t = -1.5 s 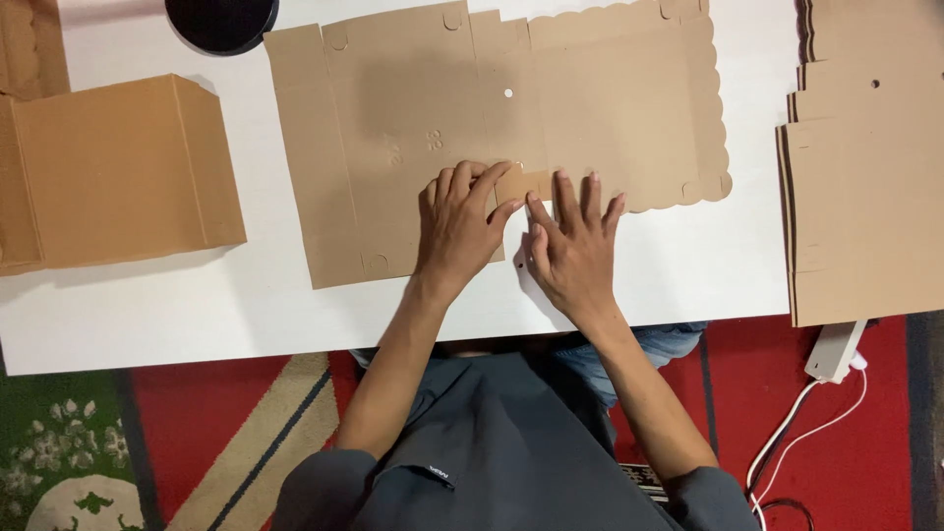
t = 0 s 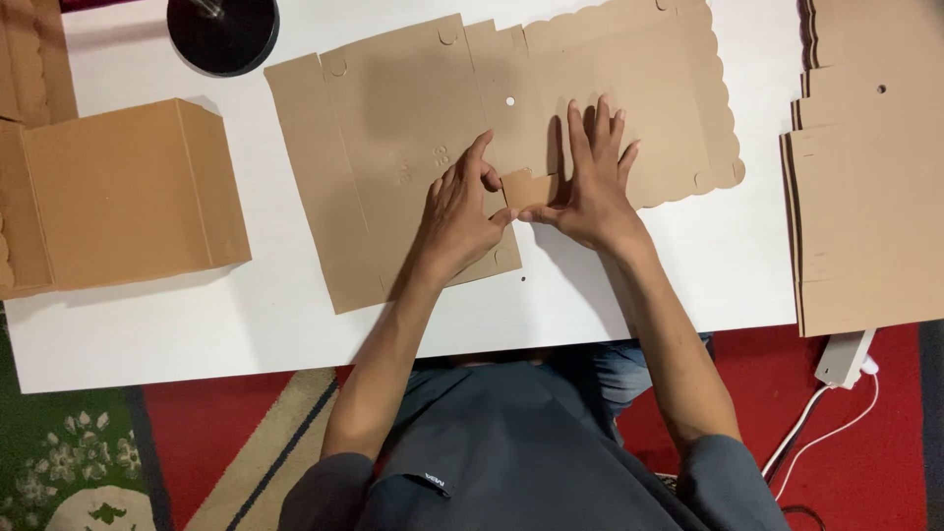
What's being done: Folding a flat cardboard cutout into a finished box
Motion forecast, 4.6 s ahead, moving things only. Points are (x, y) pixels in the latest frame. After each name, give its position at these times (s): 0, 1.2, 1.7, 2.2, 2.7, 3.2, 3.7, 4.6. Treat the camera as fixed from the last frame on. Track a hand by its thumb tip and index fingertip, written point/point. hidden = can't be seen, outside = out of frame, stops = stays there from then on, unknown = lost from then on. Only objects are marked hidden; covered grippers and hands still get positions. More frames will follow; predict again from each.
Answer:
flat cardboard box cutout with scalloped edge: (504, 142) (505, 141) (503, 139) (502, 143) (502, 143) (505, 142) (502, 142) (501, 165)
left hand: (511, 218)/(488, 135) (515, 211)/(492, 134) (517, 199)/(493, 133) (509, 212)/(490, 138) (509, 219)/(491, 140) (511, 214)/(495, 131) (503, 220)/(490, 129) (498, 245)/(488, 146)
right hand: (518, 222)/(572, 105) (532, 207)/(592, 91) (535, 210)/(585, 103) (539, 208)/(590, 101) (546, 208)/(601, 99) (542, 209)/(601, 94) (534, 215)/(587, 106) (530, 238)/(578, 127)

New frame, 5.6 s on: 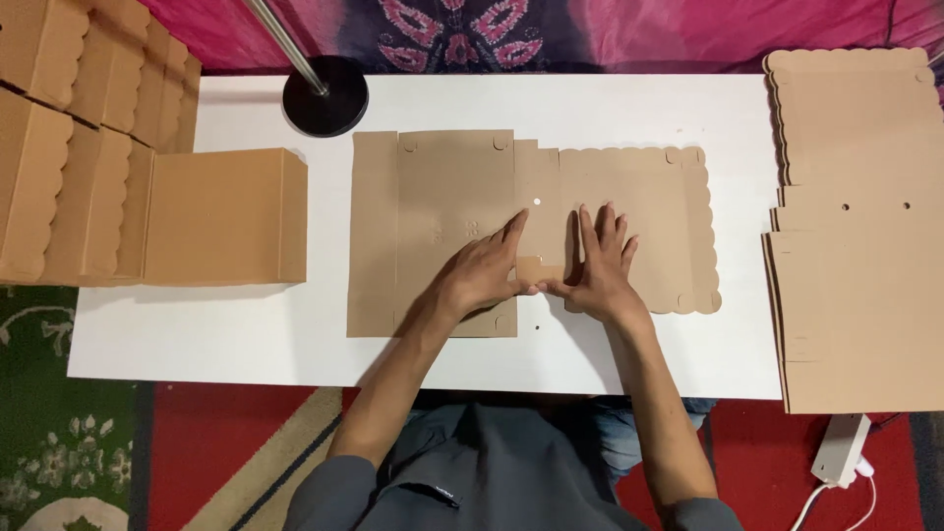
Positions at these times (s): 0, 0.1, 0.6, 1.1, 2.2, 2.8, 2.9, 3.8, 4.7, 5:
right hand: (537, 292)/(582, 207) (549, 294)/(593, 204) (549, 298)/(592, 205) (543, 296)/(586, 204) (546, 292)/(597, 206) (521, 294)/(572, 204) (521, 294)/(569, 202) (545, 295)/(588, 204) (560, 297)/(596, 203) (530, 301)/(557, 204)

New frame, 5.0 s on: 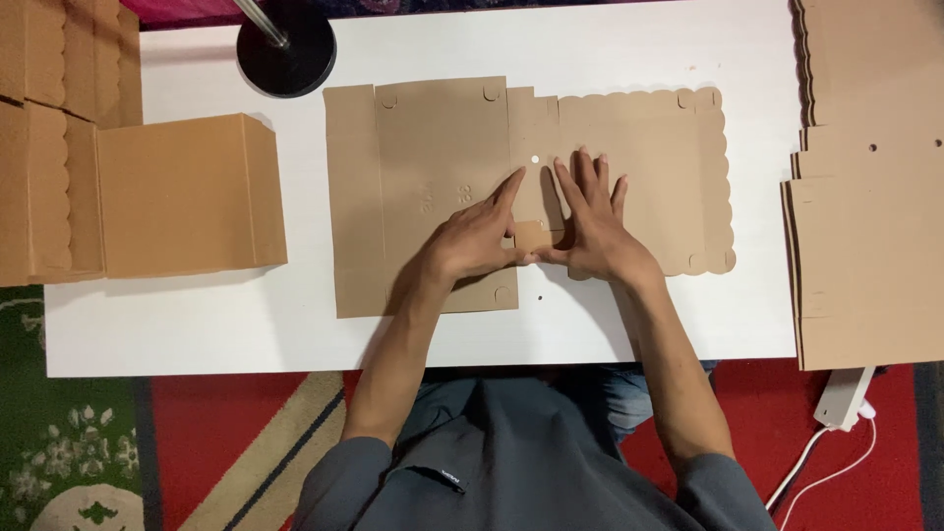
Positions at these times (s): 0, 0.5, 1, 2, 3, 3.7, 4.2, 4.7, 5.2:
flat cardboard box cutout with scalloped edge: (527, 192) (525, 191) (525, 191) (526, 191) (527, 189) (539, 190) (550, 171) (537, 205) (543, 203)
left hand: (527, 264)/(525, 170) (527, 262)/(524, 161) (534, 262)/(527, 160) (532, 266)/(527, 168) (514, 254)/(521, 175) (488, 173)/(460, 97) (491, 189)/(445, 136) (466, 285)/(453, 277) (505, 314)/(505, 224)
right hand: (529, 268)/(554, 160) (536, 266)/(557, 159) (534, 268)/(550, 166) (534, 264)/(567, 158) (525, 261)/(561, 166) (587, 249)/(595, 164) (622, 207)/(599, 170) (600, 168)/(594, 168) (612, 167)/(613, 127)

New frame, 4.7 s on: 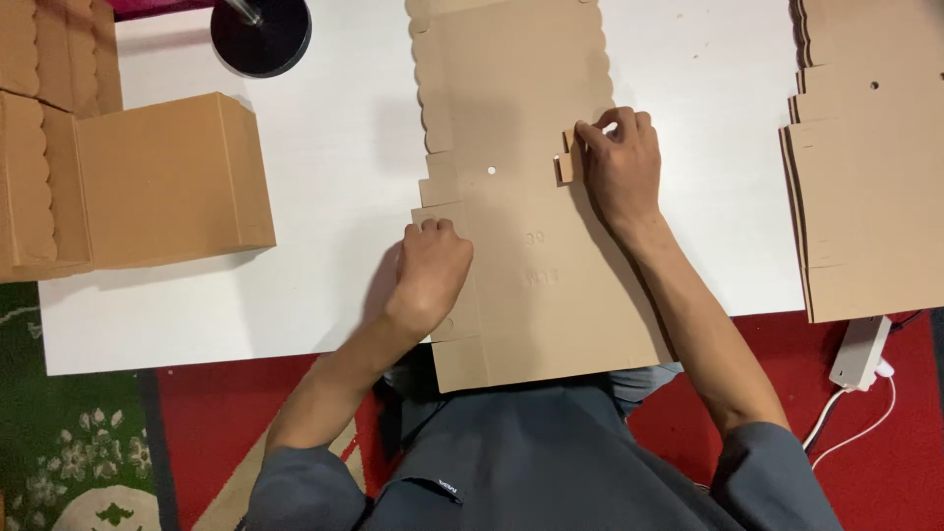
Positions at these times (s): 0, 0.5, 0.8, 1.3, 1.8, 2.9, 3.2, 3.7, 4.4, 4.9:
flat cardboard box cutout with scalloped edge: (525, 177) (530, 173) (512, 176) (526, 176) (526, 174) (530, 157) stops
left hand: (459, 264)/(445, 257) (500, 290)/(494, 199) (555, 282)/(507, 225) (510, 276)/(514, 227) (504, 243)/(513, 214) (501, 227)/(515, 165) (496, 223)/(515, 160) (496, 225)/(511, 164) (508, 230)/(509, 154) (504, 227)/(508, 150)
right hand: (587, 135)/(581, 135) (597, 129)/(595, 86) (558, 149)/(560, 117) (545, 164)/(540, 139) (529, 221)/(524, 189) (507, 223)/(527, 137) (519, 226)/(544, 126) (508, 223)/(530, 130) (529, 231)/(549, 127) (530, 227)/(550, 127)

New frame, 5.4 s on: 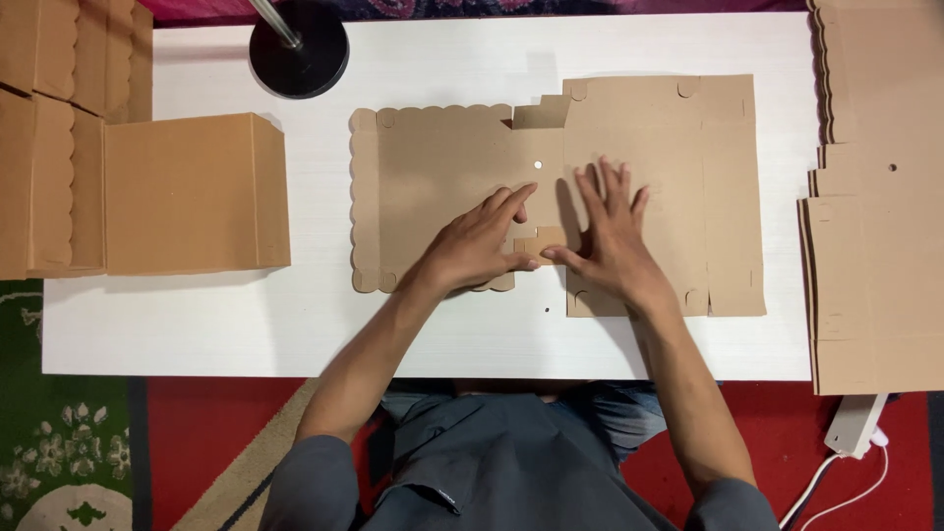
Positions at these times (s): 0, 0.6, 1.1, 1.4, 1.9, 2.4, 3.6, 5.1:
right hand: (540, 260)/(573, 170) (547, 256)/(586, 163) (547, 262)/(585, 169) (543, 262)/(577, 168) (541, 259)/(569, 176) (533, 258)/(561, 176) (532, 267)/(559, 175) (544, 263)/(591, 163)

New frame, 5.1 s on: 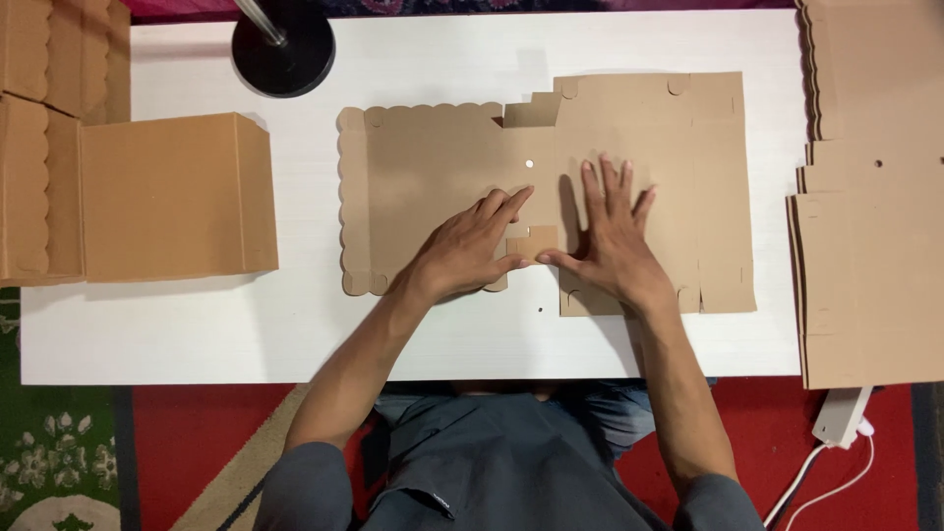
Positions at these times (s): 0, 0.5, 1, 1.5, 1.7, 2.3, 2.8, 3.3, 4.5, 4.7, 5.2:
flat cardboard box cutout with scalloped edge: (541, 198) (542, 197) (541, 195) (541, 195) (541, 196) (541, 195) (539, 195) (541, 193) (543, 151) stops
left hand: (521, 264)/(530, 191) (522, 265)/(529, 195) (516, 262)/(521, 197) (513, 261)/(521, 193) (524, 261)/(529, 192) (514, 263)/(523, 185) (513, 260)/(524, 186) (507, 263)/(522, 182) (531, 214)/(534, 166) stops
right hand: (536, 263)/(582, 162) (529, 263)/(581, 161) (538, 262)/(596, 154) (548, 261)/(602, 159) (528, 262)/(569, 163) (544, 264)/(594, 157) (545, 263)/(597, 159) (540, 266)/(582, 166) (536, 217)/(563, 130) (537, 213)/(564, 146) (539, 208)/(577, 136)

